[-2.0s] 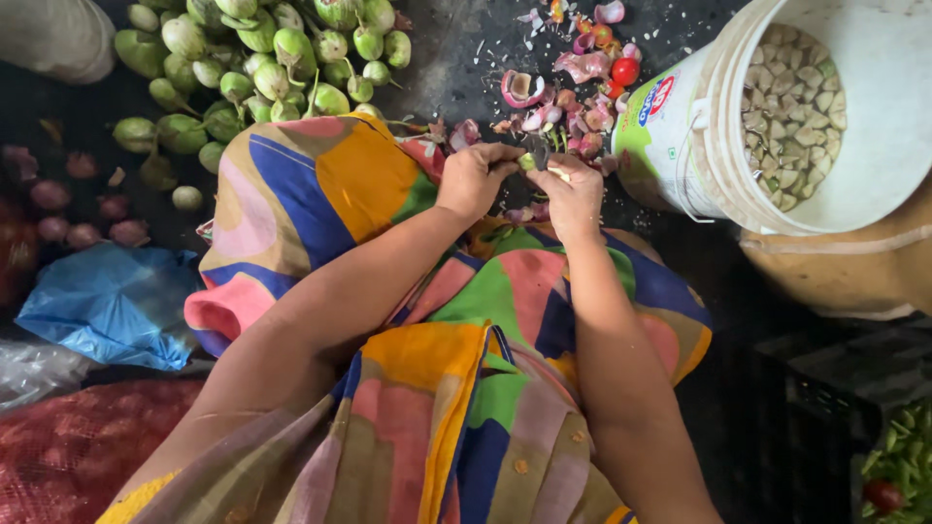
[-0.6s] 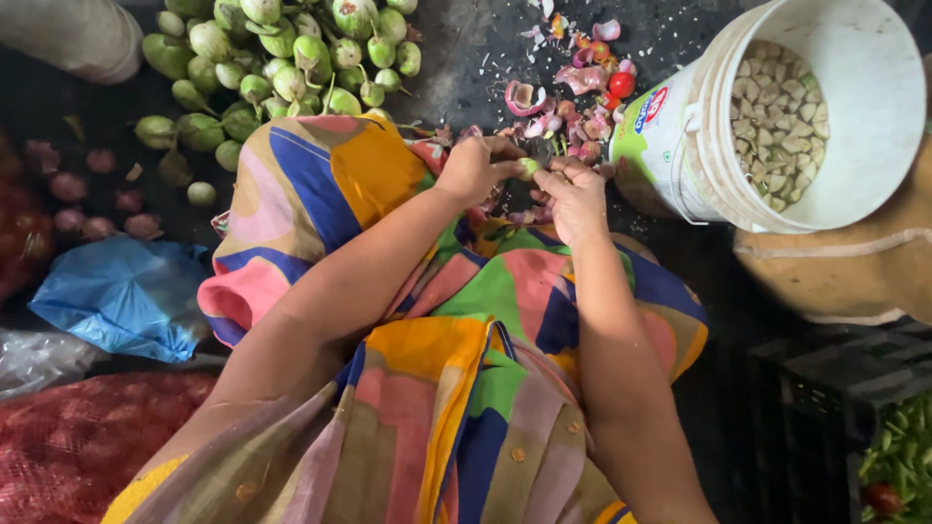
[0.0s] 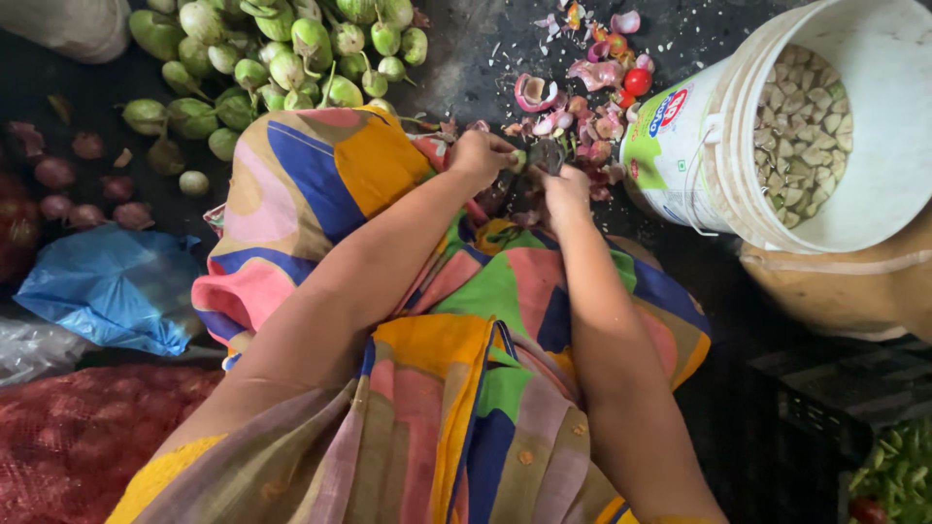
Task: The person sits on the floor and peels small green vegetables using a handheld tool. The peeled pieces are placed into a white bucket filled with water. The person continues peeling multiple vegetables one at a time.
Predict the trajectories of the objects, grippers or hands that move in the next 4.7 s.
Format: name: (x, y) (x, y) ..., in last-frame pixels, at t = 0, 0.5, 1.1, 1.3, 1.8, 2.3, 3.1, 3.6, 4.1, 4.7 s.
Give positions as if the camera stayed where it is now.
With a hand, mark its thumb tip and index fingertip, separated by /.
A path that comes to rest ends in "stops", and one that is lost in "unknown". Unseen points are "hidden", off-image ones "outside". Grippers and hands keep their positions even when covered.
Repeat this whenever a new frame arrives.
small green eggplant piece: (517, 160) (537, 165) (524, 158) hidden hidden hidden hidden hidden hidden hidden
small green eggplant piece: hidden hidden hidden hidden hidden (526, 165) (537, 168) (526, 125) (538, 163) (533, 159)
left hand: (518, 160)/(514, 154) (528, 163)/(528, 152) (531, 154)/(529, 150) (526, 158)/(517, 153) (507, 174)/(516, 162) (521, 185)/(518, 142) (523, 176)/(527, 152) (536, 124)/(535, 109) (531, 169)/(541, 140) (525, 167)/(531, 154)
right hand: (530, 166)/(529, 162) (540, 175)/(546, 158) (529, 166)/(530, 153) (527, 167)/(520, 157) (622, 196)/(627, 185) (583, 171)/(587, 147) (543, 183)/(545, 174) (552, 151)/(553, 144) (540, 176)/(540, 160) (537, 172)/(537, 162)

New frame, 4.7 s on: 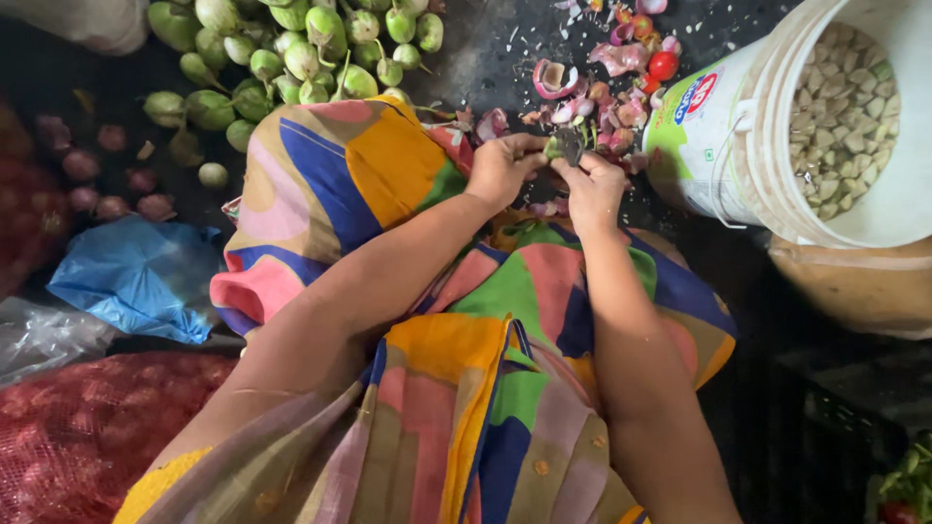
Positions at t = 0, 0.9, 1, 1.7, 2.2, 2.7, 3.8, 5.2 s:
left hand: (543, 156)/(550, 142) (540, 164)/(541, 159) (545, 168)/(546, 161) (549, 149)/(551, 140) (541, 156)/(544, 145) (536, 160)/(539, 151) (555, 149)/(544, 142) (542, 161)/(546, 144)

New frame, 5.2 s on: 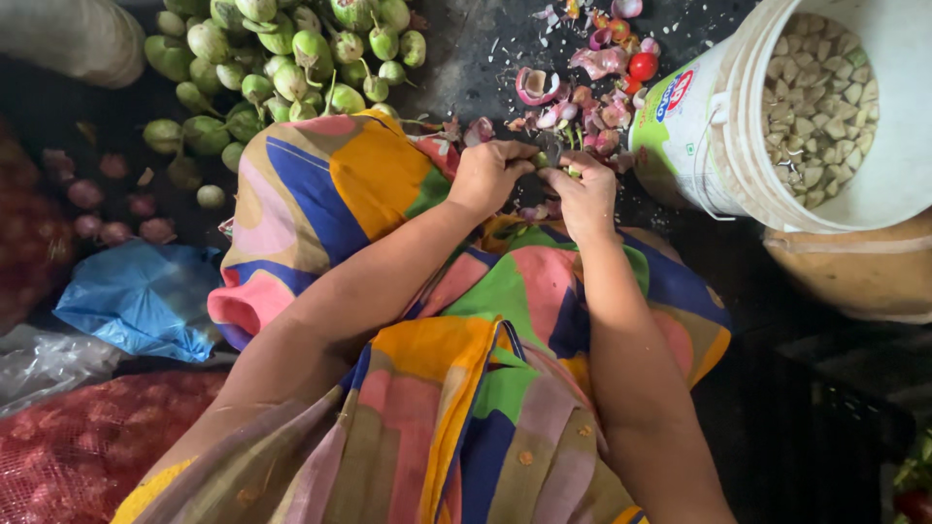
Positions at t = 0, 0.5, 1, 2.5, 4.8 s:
left hand: (529, 165)/(532, 148) (528, 159)/(529, 160) (526, 173)/(522, 164) (531, 150)/(533, 142) outside
right hand: (545, 171)/(546, 161) (545, 161)/(543, 162) (542, 170)/(539, 164) (548, 157)/(546, 152) (534, 194)/(537, 187)

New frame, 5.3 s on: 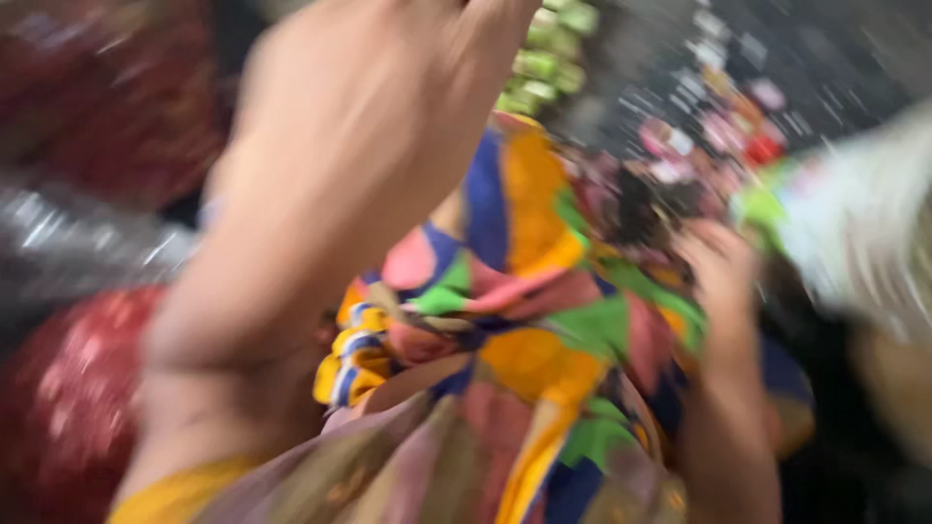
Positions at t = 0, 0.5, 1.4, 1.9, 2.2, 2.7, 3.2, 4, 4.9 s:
round green eggplant: hidden hidden hidden (406, 35) (621, 104) (575, 153) (590, 173) (618, 211) (606, 195)
left hand: (450, 113)/(467, 78) (431, 155)/(422, 147) (438, 117)/(430, 107) (406, 67)/(380, 6) (599, 112)/(619, 76) (571, 144)/(584, 123) (579, 172)/(570, 168) (611, 220)/(633, 194) (600, 201)/(619, 178)
right hand: (686, 238)/(687, 227) (863, 244)/(903, 225) (778, 234)/(800, 208) (777, 264)/(798, 250) (676, 246)/(688, 230) (664, 240)/(672, 220) (624, 248)/(624, 234) (647, 219)/(650, 208) (638, 224)/(655, 207)

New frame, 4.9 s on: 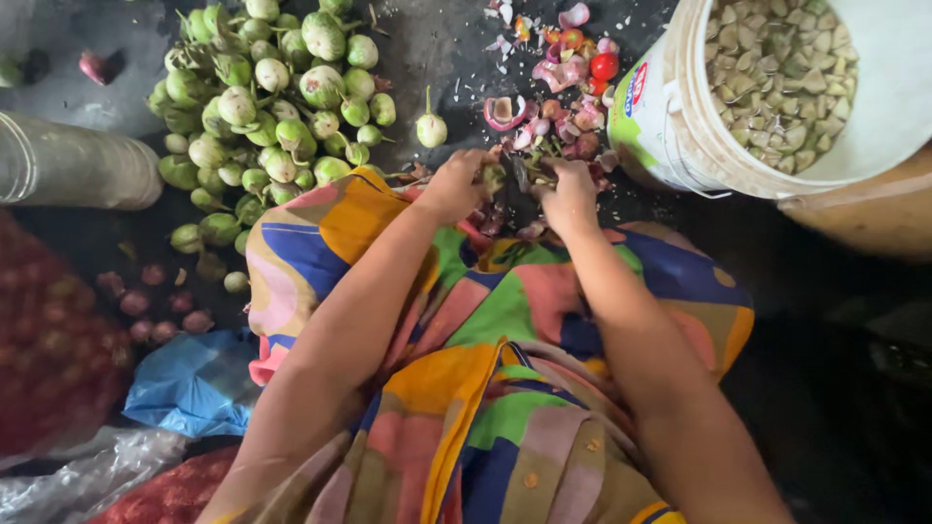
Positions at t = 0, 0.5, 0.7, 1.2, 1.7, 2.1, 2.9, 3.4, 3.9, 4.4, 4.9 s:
round green eggplant: (492, 179) (517, 188) (520, 187) (517, 184) (519, 175) (549, 164) (523, 178) (516, 174) (512, 158) (513, 154) (520, 147)
left hand: (489, 187)/(495, 158) (507, 207)/(512, 169) (511, 205)/(510, 170) (511, 197)/(507, 170) (513, 168)/(516, 158) (492, 159)/(497, 140) (513, 192)/(513, 166) (517, 184)/(512, 175) (518, 160)/(513, 149) (521, 153)/(519, 140) (512, 146)/(515, 147)
right hand: (538, 187)/(545, 163) (528, 200)/(528, 174) (532, 203)/(532, 177) (527, 198)/(524, 180) (524, 165)/(520, 163) (567, 170)/(556, 144) (531, 188)/(532, 171) (526, 182)/(524, 175) (521, 161)/(520, 151) (534, 159)/(527, 145) (548, 144)/(541, 135)

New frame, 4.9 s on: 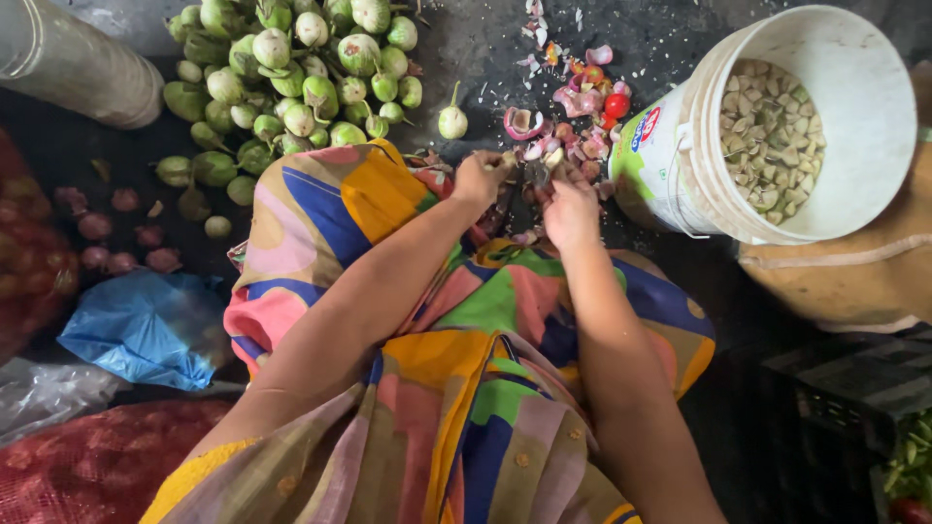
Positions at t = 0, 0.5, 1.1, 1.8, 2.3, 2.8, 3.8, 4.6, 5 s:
round green eggplant: (527, 162) (523, 196) (529, 187) (521, 189) (516, 185) (521, 197) (520, 179) (517, 197) (530, 189)
left hand: (519, 159)/(521, 161) (520, 187)/(522, 182) (523, 196)/(523, 179) (518, 192)/(515, 184) (511, 180)/(514, 182) (517, 206)/(517, 194) (516, 180)/(515, 171) (510, 168)/(523, 194) (516, 200)/(515, 182)
right hand: (554, 163)/(549, 154) (554, 200)/(543, 188) (535, 195)/(539, 184) (533, 190)/(532, 185) (531, 189)/(528, 184) (528, 206)/(528, 186) (529, 188)/(528, 185) (518, 206)/(521, 197) (529, 197)/(532, 184)

